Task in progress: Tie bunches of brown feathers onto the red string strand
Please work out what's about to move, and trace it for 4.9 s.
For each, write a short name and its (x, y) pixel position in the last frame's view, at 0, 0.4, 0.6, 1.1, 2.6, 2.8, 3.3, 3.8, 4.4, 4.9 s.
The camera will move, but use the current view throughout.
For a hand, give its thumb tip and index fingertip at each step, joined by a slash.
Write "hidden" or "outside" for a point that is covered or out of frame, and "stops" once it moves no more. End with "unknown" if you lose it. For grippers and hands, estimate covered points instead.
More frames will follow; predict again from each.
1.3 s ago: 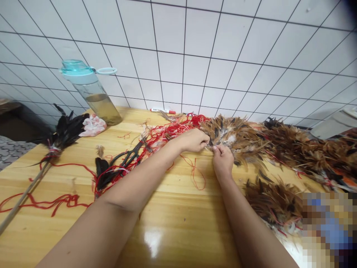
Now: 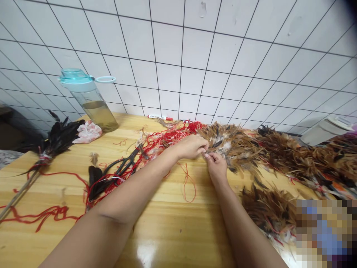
left hand: (205, 150)/(205, 152) (196, 143)/(199, 144) (197, 147)/(200, 146) (201, 152)/(207, 150) (205, 145)/(204, 145) (207, 148)/(207, 143) (208, 149)/(207, 143) (212, 153)/(207, 149) (210, 152)/(204, 150) (209, 151)/(204, 150)

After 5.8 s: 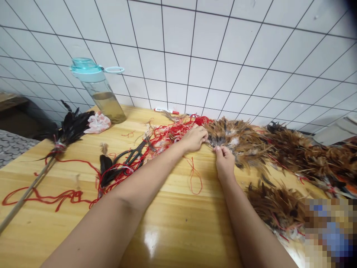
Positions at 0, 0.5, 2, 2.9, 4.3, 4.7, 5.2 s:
bunch of brown feathers: (236, 141) (237, 141) (236, 141) (236, 141) (238, 141) (225, 131) (238, 139)
thin red string strand: (194, 169) (193, 169) (193, 169) (193, 170) (195, 169) (194, 168) (203, 158)
left hand: (205, 139)/(206, 141) (211, 144)/(212, 147) (207, 144)/(208, 147) (199, 136)/(201, 136) (221, 147)/(216, 147) (221, 148)/(218, 143) (220, 144)/(216, 144)

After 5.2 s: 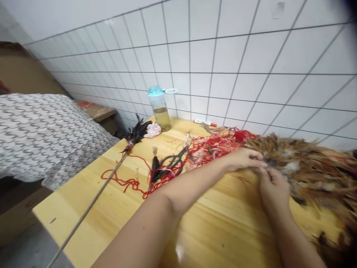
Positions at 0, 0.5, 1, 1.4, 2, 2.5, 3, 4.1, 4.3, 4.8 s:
left hand: (270, 167)/(263, 165) (270, 168)/(260, 165) (245, 159)/(246, 160) (251, 162)/(249, 163) (253, 165)/(254, 168) (253, 166)/(252, 169) (257, 164)/(255, 165) (237, 161)/(241, 163) (244, 161)/(240, 162) (246, 158)/(246, 159)
right hand: (259, 169)/(257, 172) (259, 168)/(254, 171) (269, 169)/(261, 172) (269, 168)/(262, 171) (265, 170)/(258, 171) (264, 170)/(256, 172) (258, 170)/(255, 175) (270, 169)/(263, 171) (268, 169)/(261, 171) (266, 169)/(259, 172)

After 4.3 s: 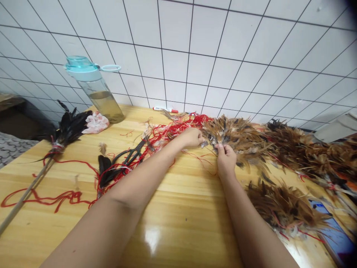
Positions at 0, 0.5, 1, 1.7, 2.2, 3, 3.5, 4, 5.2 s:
left hand: (203, 141)/(200, 143) (204, 139)/(205, 139) (220, 143)/(215, 141) (218, 144)/(213, 141) (216, 136)/(212, 137) (202, 134)/(206, 132) (204, 133)/(205, 135) (212, 142)/(211, 144) (204, 140)/(206, 143)

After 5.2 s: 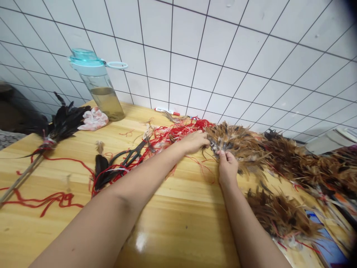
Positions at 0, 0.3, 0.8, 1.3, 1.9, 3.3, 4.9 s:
thin red string strand: (201, 164) (201, 163) (203, 165) (203, 166) (191, 158) (193, 159) (218, 173)
left hand: (205, 145)/(207, 148) (206, 145)/(204, 147) (219, 141)/(219, 137) (218, 146)/(219, 141) (184, 113)/(186, 110) (190, 125)/(189, 125) (248, 144)/(253, 147)

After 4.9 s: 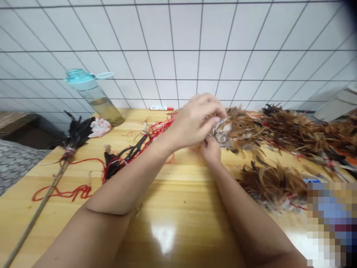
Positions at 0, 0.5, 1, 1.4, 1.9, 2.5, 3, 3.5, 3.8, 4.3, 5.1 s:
bunch of brown feathers: hidden (224, 127) (226, 127) (225, 127) (225, 127) (226, 127) (226, 126) (225, 127) (226, 127) (226, 127) (233, 127)
thin red string strand: (196, 149) (184, 145) (184, 146) (185, 145) (185, 146) (184, 145) (183, 145) (181, 144) (181, 144) (186, 145) (201, 157)
left hand: (218, 118)/(224, 121) (178, 135)/(172, 137) (174, 129)/(173, 132) (176, 130)/(174, 133) (176, 134)/(176, 136) (169, 124)/(169, 126) (161, 126)/(162, 127) (166, 126)/(168, 128) (158, 109)/(159, 113) (146, 112)/(152, 107) (212, 130)/(208, 132)

